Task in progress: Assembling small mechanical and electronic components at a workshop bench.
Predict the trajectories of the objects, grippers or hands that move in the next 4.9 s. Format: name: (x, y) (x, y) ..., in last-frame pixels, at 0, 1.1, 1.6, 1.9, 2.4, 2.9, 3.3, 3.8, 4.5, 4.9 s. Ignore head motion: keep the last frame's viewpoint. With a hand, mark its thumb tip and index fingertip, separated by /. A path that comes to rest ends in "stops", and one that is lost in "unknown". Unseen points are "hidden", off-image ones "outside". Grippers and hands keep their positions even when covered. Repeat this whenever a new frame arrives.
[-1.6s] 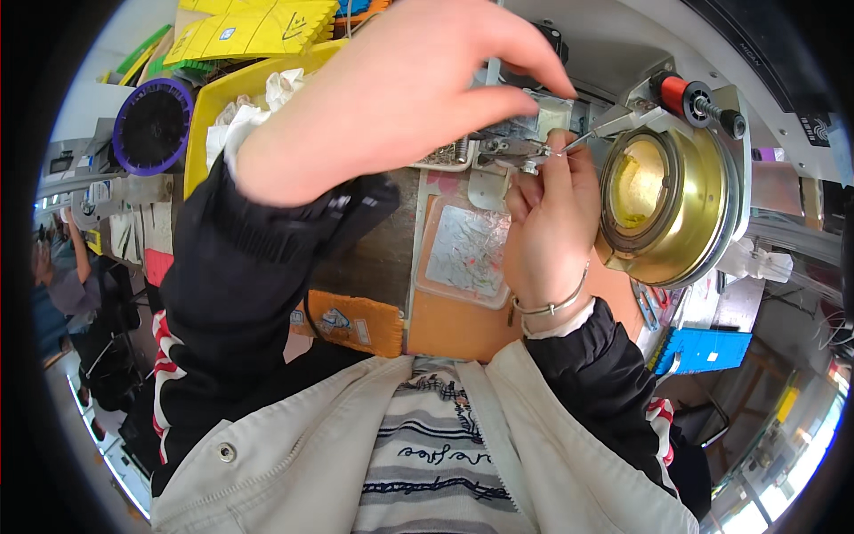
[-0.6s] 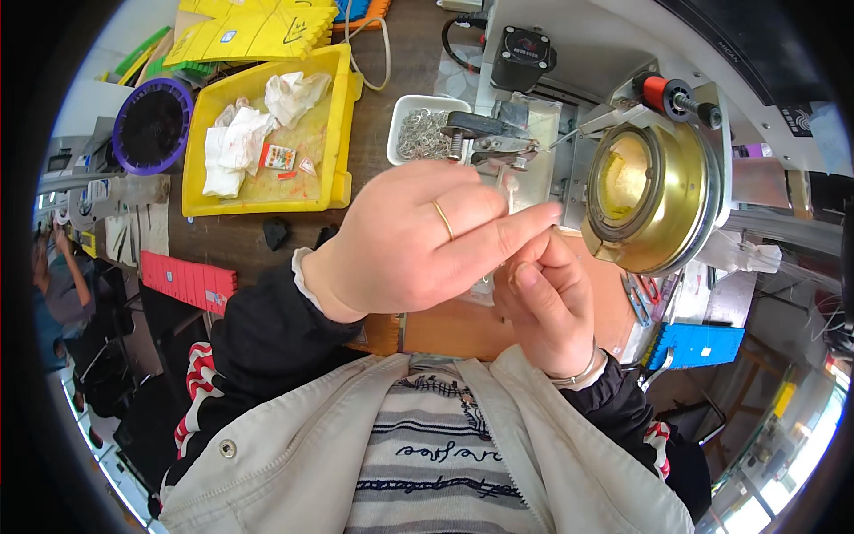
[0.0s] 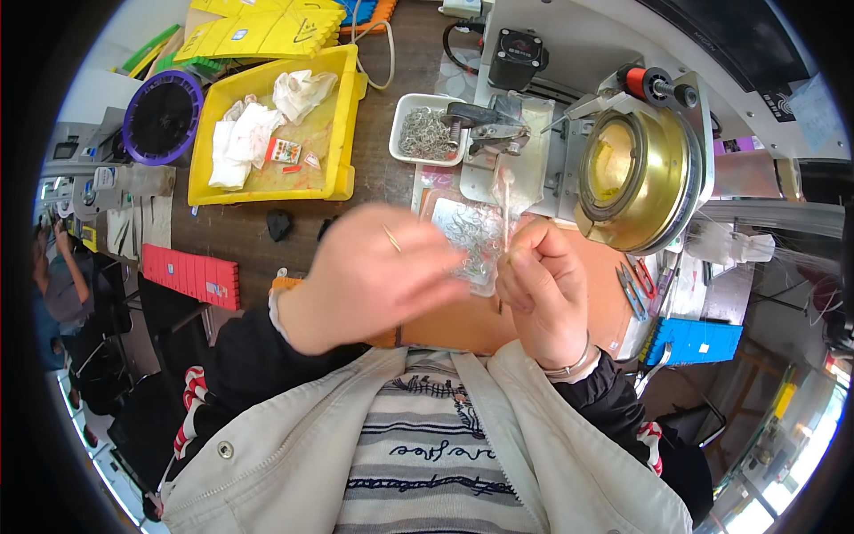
cotton-tipped swab stick: (506, 224) (506, 224) (506, 224) (506, 224) (506, 224) (549, 256) (537, 261) (590, 241) (557, 254) (498, 250)
left hand: (449, 287)/(449, 269) (224, 148)/(218, 121) (475, 239)/(514, 217) (511, 220)/(533, 214) (499, 192)/(510, 195) (518, 190)/(514, 191) (501, 207)/(510, 204) (496, 204)/(507, 200) (500, 202)/(508, 203) (500, 206)/(507, 207)
right hand: (516, 249)/(518, 259) (535, 258)/(536, 269) (525, 285)/(523, 292) (502, 309)/(504, 301) (521, 285)/(503, 255) (551, 288)/(549, 264) (549, 289)/(542, 269) (582, 297)/(581, 286) (564, 298)/(561, 276) (557, 320)/(565, 285)

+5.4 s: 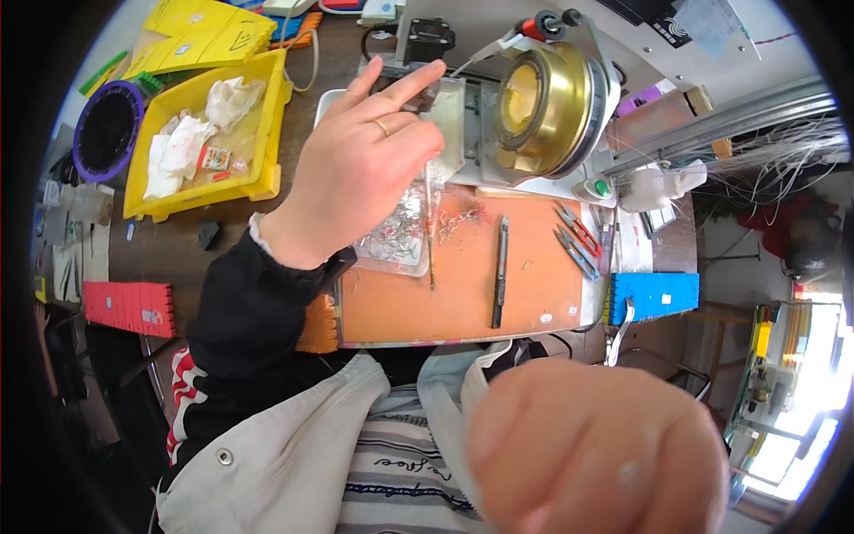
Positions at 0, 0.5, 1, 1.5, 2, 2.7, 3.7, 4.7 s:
left hand: (417, 146)/(422, 151) (416, 145)/(420, 148) (423, 154)/(429, 149) (417, 147)/(421, 146) (417, 161)/(423, 159) (408, 178)/(423, 166) (416, 177)/(421, 169) (419, 173)/(424, 164)
right hand: outside outside outside/(537, 530) (729, 490)/(594, 505) (507, 318)/(505, 326) (498, 319)/(502, 325) stops

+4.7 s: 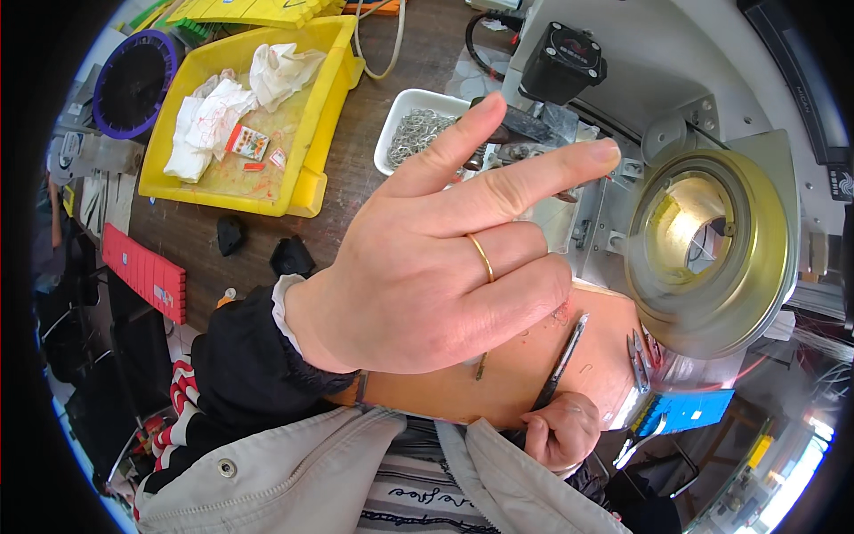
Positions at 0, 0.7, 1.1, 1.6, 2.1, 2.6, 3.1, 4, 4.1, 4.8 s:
black pen-shaped tool: (563, 362) (563, 362) (563, 362) (597, 390) (688, 388) (759, 468) (749, 474) (704, 334) (708, 331) (712, 326)
left hand: (515, 278)/(525, 268) (516, 275)/(524, 266) (535, 236)/(542, 241) (511, 216)/(523, 222) (505, 214)/(520, 219) (516, 241)/(528, 257) (496, 318)/(532, 306) (513, 337)/(560, 312) (514, 336)/(560, 310) (517, 335)/(552, 310)
right hand: (528, 411)/(531, 417) (530, 409)/(533, 416) (562, 386)/(606, 354) (608, 387)/(600, 362) (698, 381)/(680, 357) (753, 480)/(771, 449) (709, 401)/(763, 412) (661, 272)/(689, 264) (663, 266)/(690, 259) (665, 257)/(695, 258)

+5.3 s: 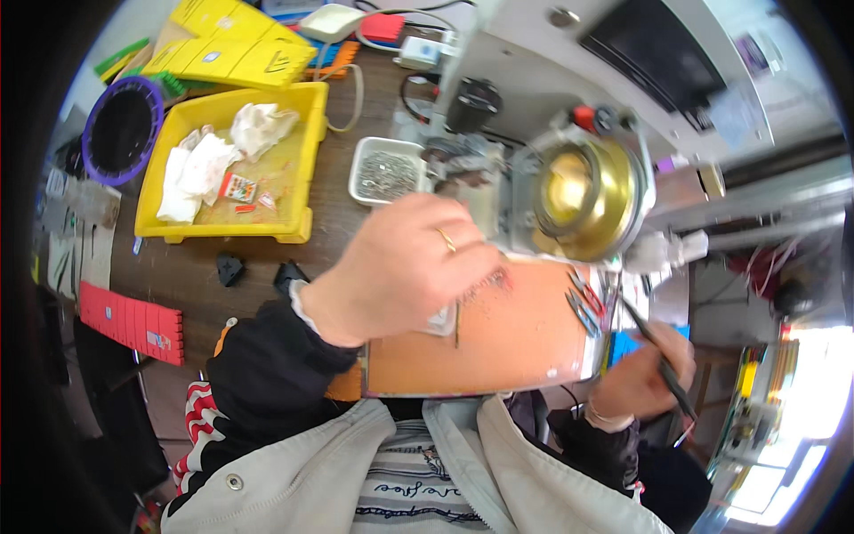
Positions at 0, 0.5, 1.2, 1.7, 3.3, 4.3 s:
black pen-shaped tool: (660, 359) (537, 324) stops
blue thread snips: (582, 314) (582, 314) (595, 303) (508, 304) (515, 351) (503, 291)
left hand: (465, 277)/(486, 261) (152, 145)/(164, 115) (270, 100)/(239, 92) (354, 70)/(367, 78) (374, 166)/(416, 101) (452, 107)/(466, 48)
right hand: (637, 339)/(644, 332) (572, 334)/(571, 309) (601, 311)/(602, 308) (513, 304)/(506, 295) (524, 343)/(511, 342) (523, 260)/(468, 304)

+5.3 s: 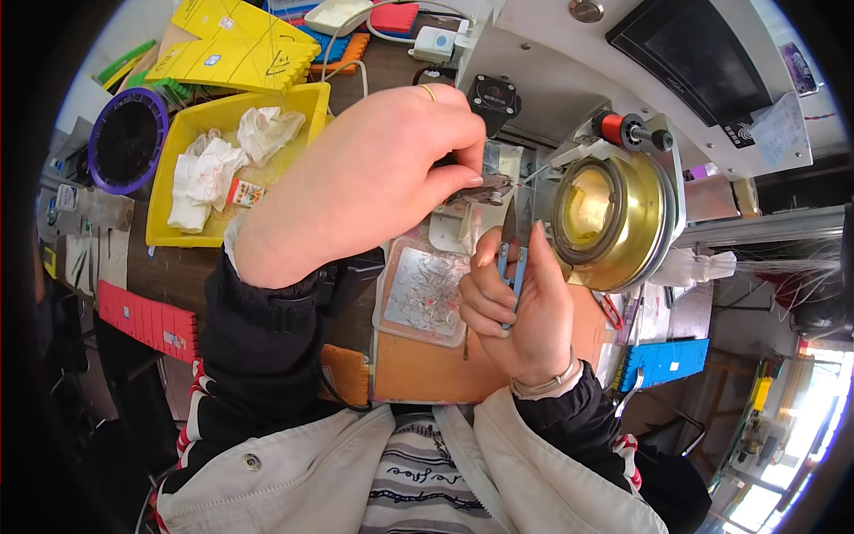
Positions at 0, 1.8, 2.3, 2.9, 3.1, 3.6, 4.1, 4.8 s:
blue thread snips: (512, 258) (570, 346) (594, 327) stops
left hand: (465, 172)/(461, 158) (191, 256)/(208, 223) (200, 182)/(210, 152) (254, 249)/(259, 233) (243, 265)/(247, 248) (281, 244)/(288, 220) (407, 251)/(425, 249) (433, 178)/(450, 190)
right hand: (543, 221)/(484, 257) (586, 326)/(547, 301) (564, 392)/(603, 341) unknown

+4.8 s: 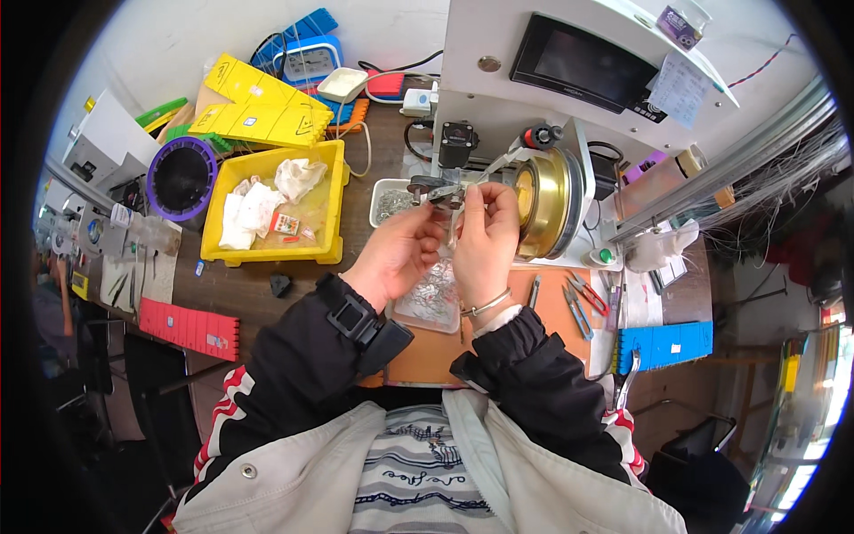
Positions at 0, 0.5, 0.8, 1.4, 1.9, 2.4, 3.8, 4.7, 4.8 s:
small white glue bottle: (683, 235) (683, 235) (683, 235) (683, 235) (683, 235) (688, 234) (669, 339) (548, 265) (547, 265)
left hand: (424, 204)/(438, 212) (457, 188)/(455, 177) (456, 231)/(459, 223) (460, 232)/(468, 229) (464, 242)/(471, 240) (465, 244)/(470, 242) (454, 241)/(457, 238) (472, 270)/(478, 259) (473, 274)/(477, 260)
right hand: (470, 190)/(469, 194) (479, 187)/(472, 193) (475, 224)/(471, 230) (474, 227)/(464, 234) (618, 302)/(625, 292) (674, 239)/(685, 240) (685, 342)/(664, 331) (600, 352)/(602, 287) (598, 353)/(600, 287)

